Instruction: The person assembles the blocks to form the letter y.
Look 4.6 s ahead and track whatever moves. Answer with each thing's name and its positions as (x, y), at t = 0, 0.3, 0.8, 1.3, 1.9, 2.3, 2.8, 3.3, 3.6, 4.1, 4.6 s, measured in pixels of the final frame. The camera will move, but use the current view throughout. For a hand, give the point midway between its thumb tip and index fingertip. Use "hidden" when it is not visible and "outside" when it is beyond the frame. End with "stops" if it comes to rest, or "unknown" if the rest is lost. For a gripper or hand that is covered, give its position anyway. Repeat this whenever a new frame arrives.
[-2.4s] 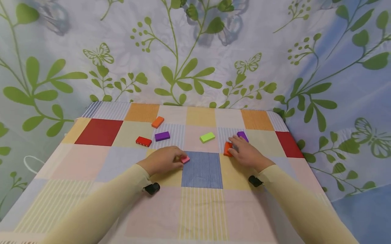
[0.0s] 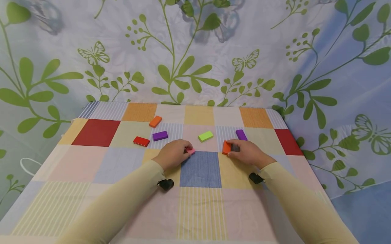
orange block: (226, 148) (226, 148) (225, 147) (215, 146) (206, 144) (202, 143) (199, 143) stops

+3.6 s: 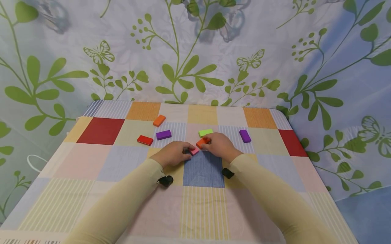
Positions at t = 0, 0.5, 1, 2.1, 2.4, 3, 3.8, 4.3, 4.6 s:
right hand: (205, 143) (203, 144) (203, 144) (202, 145) (202, 145) (207, 143) (223, 139) (231, 136) (236, 135)

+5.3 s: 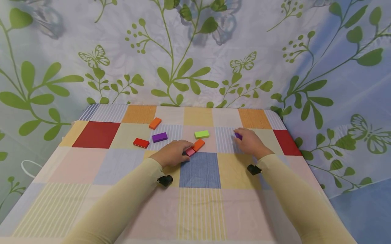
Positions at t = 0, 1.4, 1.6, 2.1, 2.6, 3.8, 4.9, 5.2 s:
purple block: (238, 136) (239, 137) (239, 137) (237, 137) (232, 138) (211, 137) (206, 136) (206, 135)
right hand: (238, 135) (242, 136) (243, 137) (241, 138) (236, 139) (214, 139) (211, 136) (212, 135)

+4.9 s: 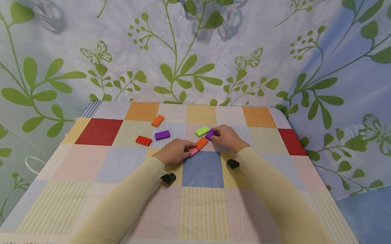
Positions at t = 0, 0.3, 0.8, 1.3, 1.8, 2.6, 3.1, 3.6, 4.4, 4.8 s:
right hand: (215, 134) (215, 134) (214, 136) (214, 136) (213, 136) (213, 136) (214, 137) (210, 144) (204, 156) (204, 156)

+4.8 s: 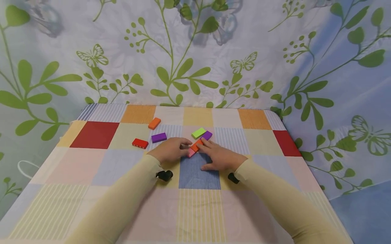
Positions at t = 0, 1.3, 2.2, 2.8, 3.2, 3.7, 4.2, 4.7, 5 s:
lime green block: (199, 133) (200, 133) (193, 134) (187, 137) (184, 138) (183, 141) stops
left hand: (194, 148) (203, 134) (196, 136) (189, 137) (187, 140) (186, 144) stops

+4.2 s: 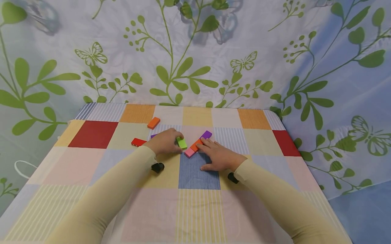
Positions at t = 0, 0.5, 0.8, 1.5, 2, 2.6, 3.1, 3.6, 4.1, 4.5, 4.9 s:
left hand: (185, 146) (185, 146) (185, 146) (185, 146) (186, 146) (185, 146) (186, 146) (185, 145) (171, 135) (163, 137) (162, 138)

